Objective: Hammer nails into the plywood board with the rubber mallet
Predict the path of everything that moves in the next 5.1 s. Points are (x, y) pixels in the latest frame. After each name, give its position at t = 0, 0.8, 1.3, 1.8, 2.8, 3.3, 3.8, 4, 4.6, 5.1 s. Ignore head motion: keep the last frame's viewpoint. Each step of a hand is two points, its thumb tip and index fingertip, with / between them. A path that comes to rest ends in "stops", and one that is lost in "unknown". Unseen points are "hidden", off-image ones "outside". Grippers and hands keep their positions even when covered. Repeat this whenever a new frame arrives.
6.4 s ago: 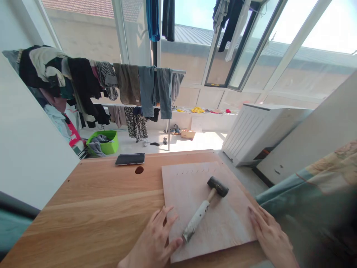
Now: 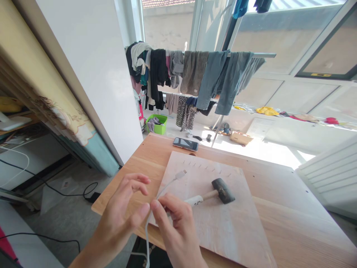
black smartphone: (186, 144) (186, 144) (186, 144) (186, 144) (181, 142) (167, 151) (175, 168) (186, 169) (193, 171) (193, 173)
white charging cable: (152, 208) outside (62, 251) (62, 251) hidden hidden hidden hidden hidden hidden
left hand: (141, 201)/(143, 199) outside unknown
right hand: (154, 200)/(152, 223) (136, 244)/(133, 234) (164, 246)/(159, 236) unknown

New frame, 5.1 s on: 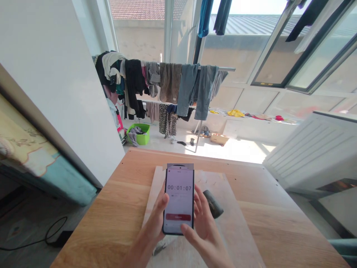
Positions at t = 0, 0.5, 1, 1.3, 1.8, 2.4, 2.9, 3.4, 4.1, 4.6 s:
black smartphone: (179, 200) (177, 200) (173, 195) (174, 194) (175, 194) (178, 197) (177, 191) (167, 154) (167, 155) (163, 156)
left hand: (166, 193)/(178, 180) (165, 188)/(181, 187) (161, 183)/(178, 180) (160, 179)/(177, 178) (164, 177)/(182, 185) (167, 180)/(184, 186) (174, 186)/(169, 177) (164, 164)/(166, 151) (168, 157)/(167, 151) (174, 174)/(175, 174)
right hand: (186, 222)/(195, 188) (189, 210)/(192, 193) (186, 206)/(188, 191) (186, 203)/(188, 189) (188, 200)/(187, 192) (193, 199)/(188, 193) (189, 200)/(185, 190) (201, 201)/(194, 199) (215, 180)/(210, 183) (206, 177)/(205, 182)

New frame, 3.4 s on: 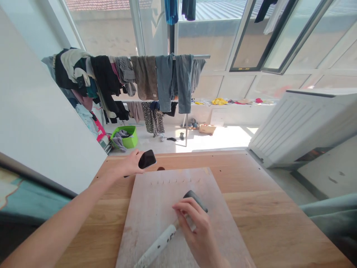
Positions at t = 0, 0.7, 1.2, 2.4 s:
left hand: (143, 170)/(145, 156) (148, 162)/(148, 155) (154, 180)/(157, 179) (172, 181)/(176, 179)
right hand: (179, 211)/(172, 209) (199, 178)/(195, 181) (189, 177)/(189, 182) (181, 179)/(180, 184)

